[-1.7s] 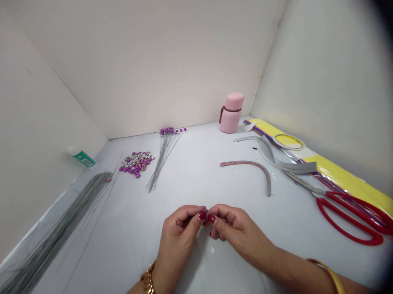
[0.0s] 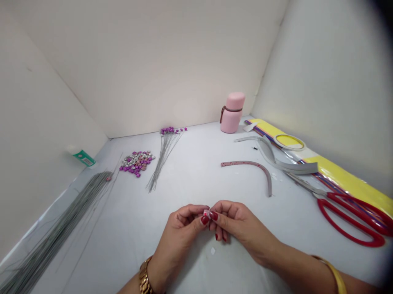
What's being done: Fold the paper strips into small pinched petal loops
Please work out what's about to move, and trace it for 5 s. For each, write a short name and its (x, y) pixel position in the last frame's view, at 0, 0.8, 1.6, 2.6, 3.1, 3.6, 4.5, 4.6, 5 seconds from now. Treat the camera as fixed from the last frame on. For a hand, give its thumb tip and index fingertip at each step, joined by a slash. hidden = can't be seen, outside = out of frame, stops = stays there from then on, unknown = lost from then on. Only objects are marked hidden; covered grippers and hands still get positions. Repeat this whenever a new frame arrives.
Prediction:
left hand: (209, 215)/(212, 213) (207, 212)/(210, 211) (205, 211)/(204, 210) (210, 215)/(207, 215) (209, 215)/(205, 215) (206, 211)/(204, 212) (208, 214)/(210, 211) stops

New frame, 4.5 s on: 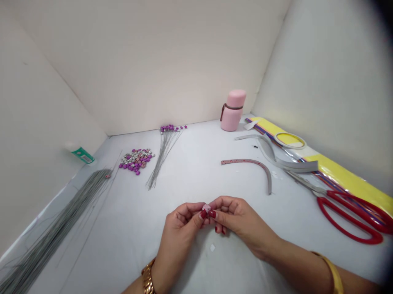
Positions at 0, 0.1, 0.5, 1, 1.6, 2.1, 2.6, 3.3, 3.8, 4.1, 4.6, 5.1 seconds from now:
small pink folded paper piece: (206, 208) (206, 208) (207, 208) (208, 209) (209, 213) stops
left hand: (208, 211)/(210, 209) (207, 210)/(209, 209) (207, 210)/(209, 209) (206, 214)/(210, 211) (206, 218)/(212, 217) (208, 222)/(213, 218) (209, 220)/(216, 210) (209, 215)/(211, 218) (211, 212)/(216, 221) (211, 214)/(213, 226) (208, 221)/(211, 220) (206, 222)/(215, 222)
right hand: (209, 211)/(208, 214) (209, 211)/(207, 214) (208, 211)/(207, 214) (208, 210)/(212, 217) (210, 210)/(212, 221) (209, 211)/(212, 222) (210, 210)/(212, 220) (211, 218)/(215, 228) (212, 215)/(208, 219) (211, 220)/(205, 220) (210, 211)/(211, 221) (209, 213)/(214, 223)

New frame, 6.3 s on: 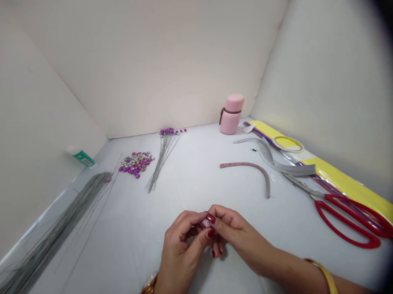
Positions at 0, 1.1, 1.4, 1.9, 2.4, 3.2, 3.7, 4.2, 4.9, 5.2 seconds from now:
left hand: (207, 226)/(211, 217) (207, 216)/(209, 210) (205, 220)/(207, 214) (206, 223)/(205, 215) (207, 225)/(207, 219) (203, 229)/(210, 219) (202, 230)/(208, 229) (200, 223)/(209, 217) (202, 228)/(208, 224) (201, 230)/(207, 229)
right hand: (208, 214)/(210, 229) (209, 217)/(202, 221) (210, 213)/(209, 223) (210, 215)/(211, 226) (208, 216)/(208, 221) (210, 222)/(204, 223) (213, 229)/(203, 230) (209, 218)/(200, 219) (210, 224)/(200, 221) (211, 228)/(201, 227)

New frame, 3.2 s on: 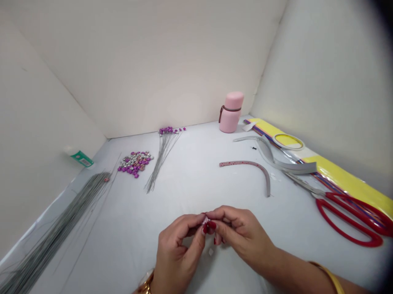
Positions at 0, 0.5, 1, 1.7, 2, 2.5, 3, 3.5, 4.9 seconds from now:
left hand: (203, 229)/(210, 219) (201, 231)/(208, 230) (200, 223)/(208, 217) (202, 228)/(207, 224) (201, 230)/(207, 229) (200, 223)/(206, 218) (202, 224)/(207, 216) (202, 226)/(208, 223) (201, 224)/(205, 216)
right hand: (209, 222)/(204, 223) (213, 229)/(203, 230) (208, 219)/(200, 219) (209, 224)/(199, 221) (210, 228)/(201, 227) (209, 219)/(199, 217) (210, 219)/(201, 215) (210, 223)/(199, 221) (212, 219)/(204, 217)

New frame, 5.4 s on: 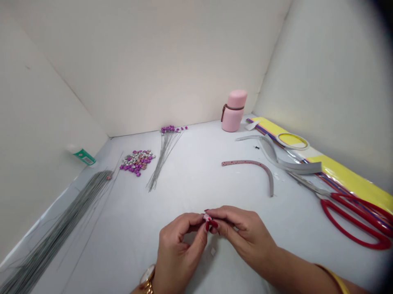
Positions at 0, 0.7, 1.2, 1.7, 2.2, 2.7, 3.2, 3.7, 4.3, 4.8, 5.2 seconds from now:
left hand: (205, 228)/(210, 221) (205, 228)/(210, 224) (202, 231)/(212, 224) (202, 227)/(208, 221) (202, 223)/(210, 215) (205, 227)/(211, 220) (207, 229)/(212, 227) (203, 228)/(208, 231) (202, 226)/(210, 216) (205, 229)/(210, 227) (205, 227)/(210, 227)

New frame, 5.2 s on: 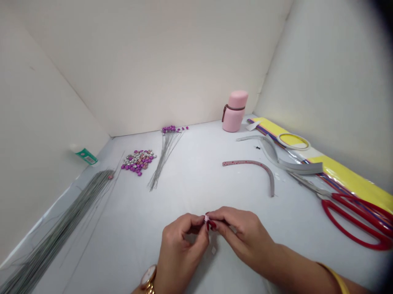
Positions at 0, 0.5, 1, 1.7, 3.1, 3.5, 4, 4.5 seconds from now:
left hand: (205, 226)/(211, 226) (206, 226)/(210, 218) (205, 227)/(210, 227) (205, 227)/(209, 218) (203, 226)/(210, 223) (204, 229)/(210, 222) (205, 228)/(210, 226) (208, 223)/(213, 222)

